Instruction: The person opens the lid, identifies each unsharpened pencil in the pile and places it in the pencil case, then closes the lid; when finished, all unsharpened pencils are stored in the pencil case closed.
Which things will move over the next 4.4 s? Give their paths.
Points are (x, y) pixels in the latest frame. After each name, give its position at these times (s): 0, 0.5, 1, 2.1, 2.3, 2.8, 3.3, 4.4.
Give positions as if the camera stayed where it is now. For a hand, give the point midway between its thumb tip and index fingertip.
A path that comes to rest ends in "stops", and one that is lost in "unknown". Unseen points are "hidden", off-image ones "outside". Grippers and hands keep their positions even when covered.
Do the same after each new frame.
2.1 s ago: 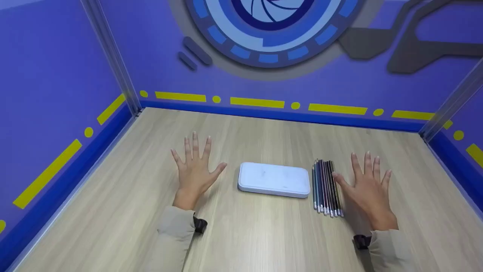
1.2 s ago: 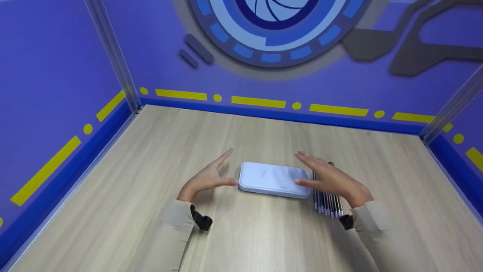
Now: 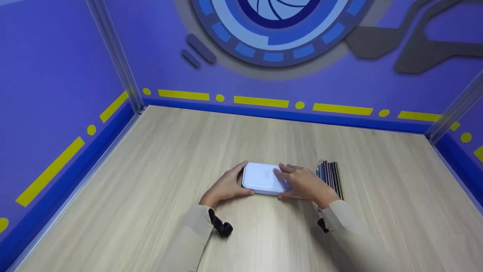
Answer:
white plastic pencil case: (277, 180) (277, 180) (276, 180) (277, 180) (277, 180) (278, 180) (278, 177) (278, 168)
right hand: (279, 187) (278, 188) (278, 185) (289, 180) (299, 178) (308, 174) (311, 163) (320, 143)

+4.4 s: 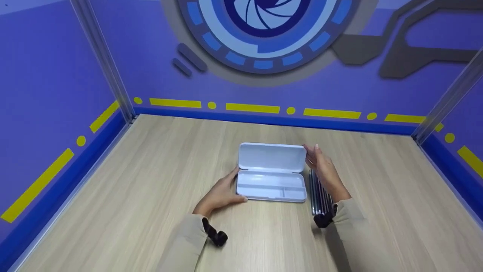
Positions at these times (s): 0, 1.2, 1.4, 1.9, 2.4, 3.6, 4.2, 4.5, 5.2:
right hand: (312, 148) (306, 155) (306, 155) (305, 154) (309, 159) (335, 187) (337, 191) stops

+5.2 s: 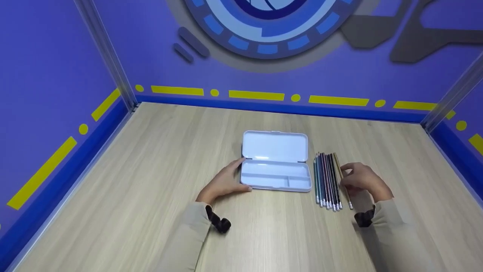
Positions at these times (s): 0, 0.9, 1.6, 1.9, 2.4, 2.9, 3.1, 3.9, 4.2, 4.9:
yellow unsharpened pencil: (343, 181) (338, 166) (313, 151) (303, 151) (287, 153) (279, 160) (279, 162) (276, 174) hidden hidden
right hand: (343, 179) (339, 166) (317, 155) (307, 155) (291, 157) (281, 162) (279, 165) (279, 167) (280, 168) (296, 164)

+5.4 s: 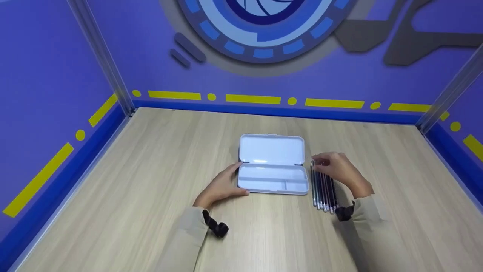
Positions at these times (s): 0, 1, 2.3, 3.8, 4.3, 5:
dark striped unsharpened pencil: hidden (333, 183) (338, 182) (321, 155) (307, 154) (282, 159)
right hand: (316, 166) (334, 178) (338, 182) (323, 159) (308, 156) (287, 164)

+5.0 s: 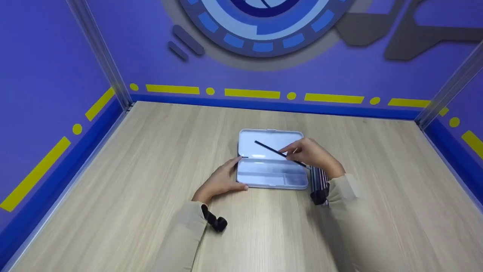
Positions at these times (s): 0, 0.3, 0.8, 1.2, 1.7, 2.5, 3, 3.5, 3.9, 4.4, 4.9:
dark striped unsharpened pencil: (281, 154) (277, 159) (272, 167) stops
right hand: (286, 159) (279, 161) (277, 166) (281, 165) (295, 164) (329, 170) (331, 175) (331, 177) (330, 176) (333, 177) (333, 173)

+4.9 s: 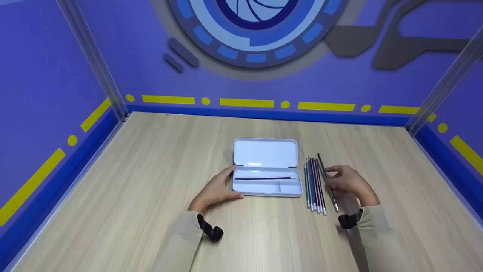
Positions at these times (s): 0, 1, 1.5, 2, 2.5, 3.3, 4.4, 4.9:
dark unsharpened pencil: (328, 181) (312, 165) (300, 159) (287, 155) (274, 156) (270, 165) (267, 175) (267, 173)
right hand: (327, 180) (314, 164) (302, 161) (289, 160) (277, 160) (270, 168) (270, 174) (271, 175)

